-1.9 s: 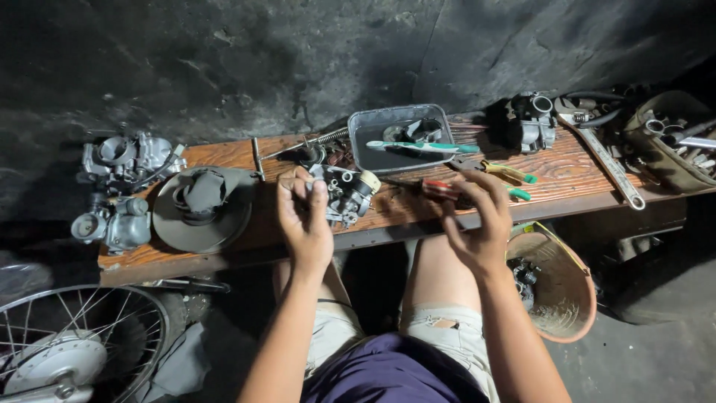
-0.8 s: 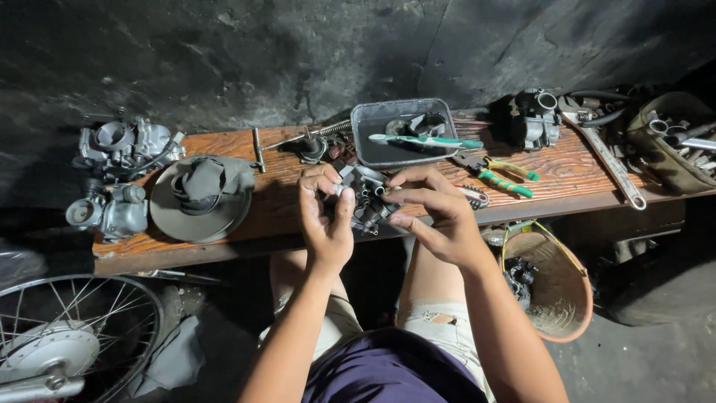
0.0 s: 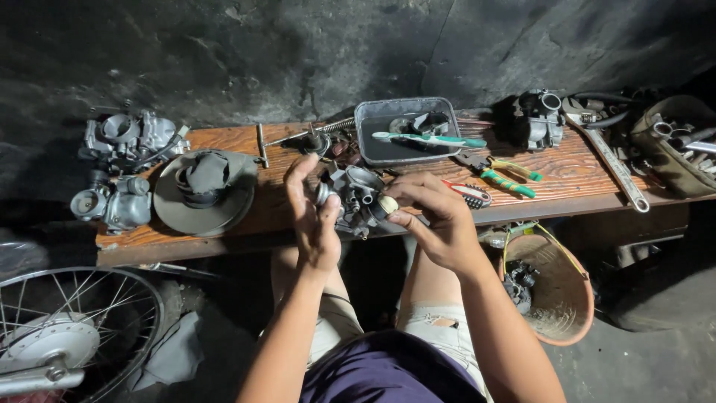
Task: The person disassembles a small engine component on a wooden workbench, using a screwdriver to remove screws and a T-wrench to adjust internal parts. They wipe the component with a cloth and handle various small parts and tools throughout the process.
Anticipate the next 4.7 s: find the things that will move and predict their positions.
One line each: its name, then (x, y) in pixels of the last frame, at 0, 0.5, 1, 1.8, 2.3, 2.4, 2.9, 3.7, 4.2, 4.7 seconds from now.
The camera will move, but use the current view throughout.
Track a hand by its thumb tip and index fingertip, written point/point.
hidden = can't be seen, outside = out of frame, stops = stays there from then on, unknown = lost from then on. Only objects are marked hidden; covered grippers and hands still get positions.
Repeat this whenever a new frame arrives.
open carburetor body with cream cap: (356, 201) (356, 190) (358, 193) (223, 222) (226, 222) (245, 214) (351, 200) (371, 206) (360, 203) (354, 200)
grey cloth rag: (210, 172) (210, 172) (210, 172) (195, 179) (233, 140) (276, 161) (384, 207) (425, 248) (412, 234) (620, 143)
left hand: (338, 195)/(319, 160) (383, 217)/(337, 149) (393, 226)/(338, 162) (270, 228)/(175, 215) (272, 226)/(186, 208) (287, 223)/(209, 197) (379, 218)/(343, 179) (396, 216)/(356, 180) (386, 217)/(344, 177) (380, 226)/(328, 171)
right hand: (387, 215)/(385, 195) (391, 224)/(389, 211) (400, 220)/(396, 201) (242, 168)/(222, 145) (263, 126)/(268, 117) (299, 154)/(316, 138) (370, 202)/(369, 190) (426, 224)/(423, 205) (428, 210)/(425, 193) (635, 137)/(637, 124)

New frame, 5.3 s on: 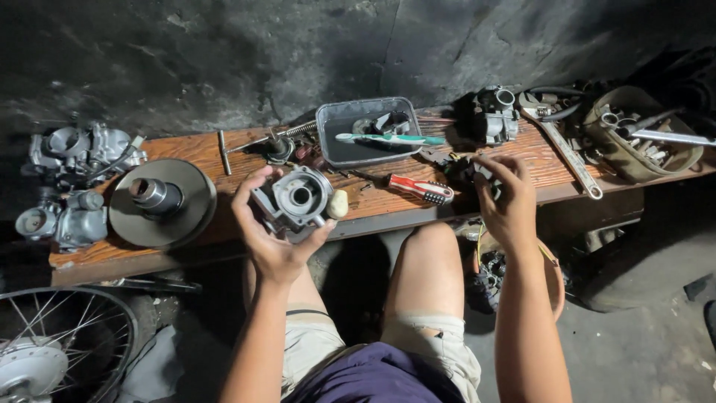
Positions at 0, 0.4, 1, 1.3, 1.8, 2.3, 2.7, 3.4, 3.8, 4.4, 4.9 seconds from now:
open carburetor body with cream cap: (295, 201) (281, 197) (327, 228) (331, 222) (324, 221) (252, 211) (233, 206) (239, 209) (241, 213) (245, 218) (252, 214)
left hand: (337, 221)/(267, 182) (309, 217)/(245, 177) (358, 257)/(305, 209) (359, 258)/(279, 171) (340, 260)/(308, 190) (272, 220)/(224, 186) (265, 214)/(201, 198) (261, 218)/(208, 196) (262, 222)/(213, 198) (264, 225)/(240, 217) (277, 222)/(239, 202)
right hand: (477, 176)/(473, 157) (438, 177)/(441, 158) (346, 247)/(342, 199) (344, 247)/(356, 183) (333, 248)/(349, 189) (324, 231)/(328, 203) (348, 222)/(350, 220) (329, 209)/(330, 208) (341, 208)/(338, 207) (341, 205)/(338, 205) (335, 202)/(333, 207)

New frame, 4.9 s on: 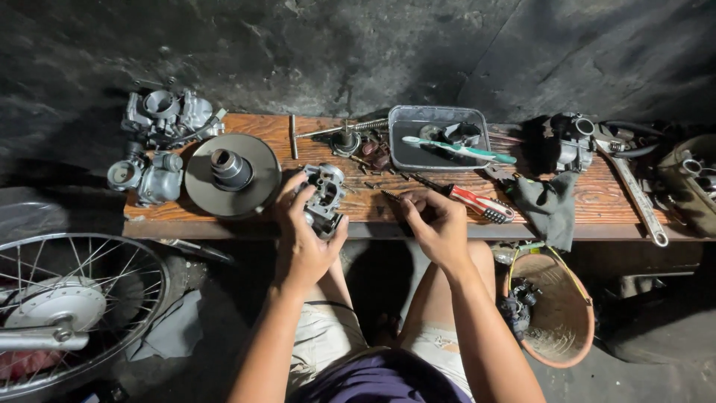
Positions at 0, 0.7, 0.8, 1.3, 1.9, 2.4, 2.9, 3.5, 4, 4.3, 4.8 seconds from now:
open carburetor body with cream cap: (322, 199) (327, 198) (329, 198) (336, 190) stops
grey cloth rag: (548, 207) (548, 207) (548, 207) (548, 207) (570, 198) (588, 205) (560, 214) (567, 217) (563, 218) (563, 219) (538, 208)
small brass jet: hidden hidden hidden (487, 171) (590, 218) hidden hidden (592, 197) (586, 198) (570, 194) (542, 188)
left hand: (348, 213)/(320, 187) (357, 220)/(322, 182) (366, 221)/(327, 185) (458, 234)/(456, 215) (575, 201)/(570, 196) (600, 212)/(597, 214) (580, 187)/(577, 179) (583, 203)/(589, 193) (582, 198)/(584, 196) (589, 193)/(585, 198) (539, 188)/(539, 195)
right hand: (405, 203)/(403, 208) (366, 166)/(362, 161) (357, 171)/(356, 156) (490, 185)/(489, 167) (593, 217)/(594, 222) (601, 212)/(602, 215) (611, 207)/(608, 210) (604, 201)/(603, 200) (591, 207)/(600, 194) (604, 196)/(606, 186) (554, 186)/(548, 176)

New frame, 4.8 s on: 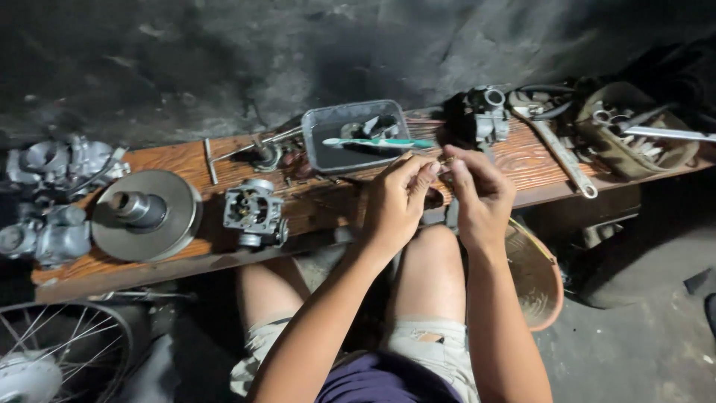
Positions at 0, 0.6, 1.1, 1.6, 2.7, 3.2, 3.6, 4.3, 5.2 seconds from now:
open carburetor body with cream cap: (254, 213) (257, 218) (263, 222) (269, 220) (266, 219) (265, 218) (265, 216) (256, 213) (256, 213)
grey cloth rag: (456, 185) (477, 184) stops
small brass jet: (442, 167) (258, 191) (230, 195) (250, 207) (250, 204) (250, 204) (250, 204) hidden hidden
thin brass jet tube: hidden hidden hidden hidden hidden hidden hidden (314, 201) (397, 186)
left hand: (436, 169)/(440, 174) (218, 222)/(214, 195) (232, 224)/(229, 202) (257, 218)/(245, 200) (302, 229)/(246, 191) (303, 230)/(240, 193) (304, 231)/(243, 191) (279, 250)/(243, 237) (400, 193)/(395, 179)
right hand: (453, 162)/(448, 154) (255, 200)/(253, 185) (234, 202)/(230, 195) (319, 185)/(313, 176) (418, 199)/(397, 218) (361, 199)/(373, 225) (324, 215)/(335, 214) (330, 216)/(331, 206) (436, 176)/(435, 176)

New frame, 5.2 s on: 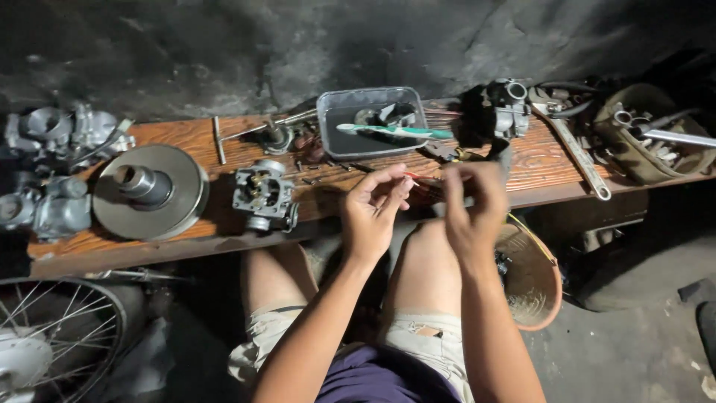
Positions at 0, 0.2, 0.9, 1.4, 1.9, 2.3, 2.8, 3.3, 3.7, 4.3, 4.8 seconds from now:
grey cloth rag: (499, 168) (497, 164) (492, 189) (495, 191) (491, 193) (493, 189) (490, 193) (482, 188) (471, 186) stops
thin brass jet tube: (406, 176) (459, 186) (495, 157) (505, 146) (503, 152) (510, 143) (512, 142) (489, 153) (306, 200) (251, 189) (253, 185)
left hand: (409, 183)/(405, 169) (457, 189)/(454, 181) (498, 162)/(491, 157) (494, 145)/(489, 160) (508, 156)/(499, 155) (500, 155)/(500, 143) (493, 167)/(502, 134) (485, 165)/(492, 156) (305, 204)/(296, 199) (247, 195)/(250, 193) (263, 197)/(248, 192)
right hand: (447, 168)/(447, 167) (491, 159)/(515, 148) (498, 167)/(505, 159) (518, 161)/(517, 155) (504, 164)/(511, 157) (525, 160)/(522, 147) (520, 156)/(520, 150) (488, 154)/(499, 145) (375, 191)/(374, 183) (315, 199)/(309, 197) (311, 200)/(308, 196)

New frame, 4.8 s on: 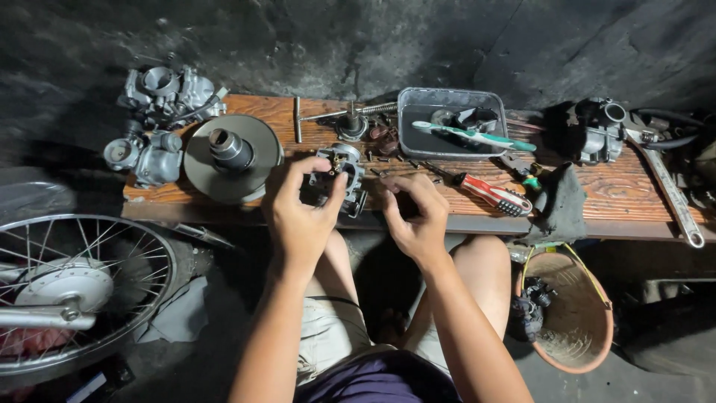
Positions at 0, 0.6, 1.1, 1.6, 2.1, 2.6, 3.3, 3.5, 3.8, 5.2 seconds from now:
metal T-handle wrench: (315, 118) (315, 118) (315, 118) (315, 118) (315, 118) (328, 116) (340, 106) (343, 89) (350, 52) (414, 78)
left hand: (343, 177)/(332, 169) (336, 169)/(332, 172) (334, 170)/(332, 174) (338, 170)/(331, 171) (335, 167)/(335, 172) (317, 108)/(321, 106) (309, 101)/(311, 99) (308, 79)/(311, 77) (323, 33)/(326, 18) (367, 192)/(335, 147)
right hand: (386, 188)/(384, 184) (381, 190)/(379, 187) (377, 191)/(378, 187) (382, 189)/(378, 185) (380, 188)/(377, 183) (386, 156)/(380, 153) (388, 121)/(378, 111) (378, 101)/(372, 76) (377, 78)/(372, 64) (352, 143)/(351, 138)

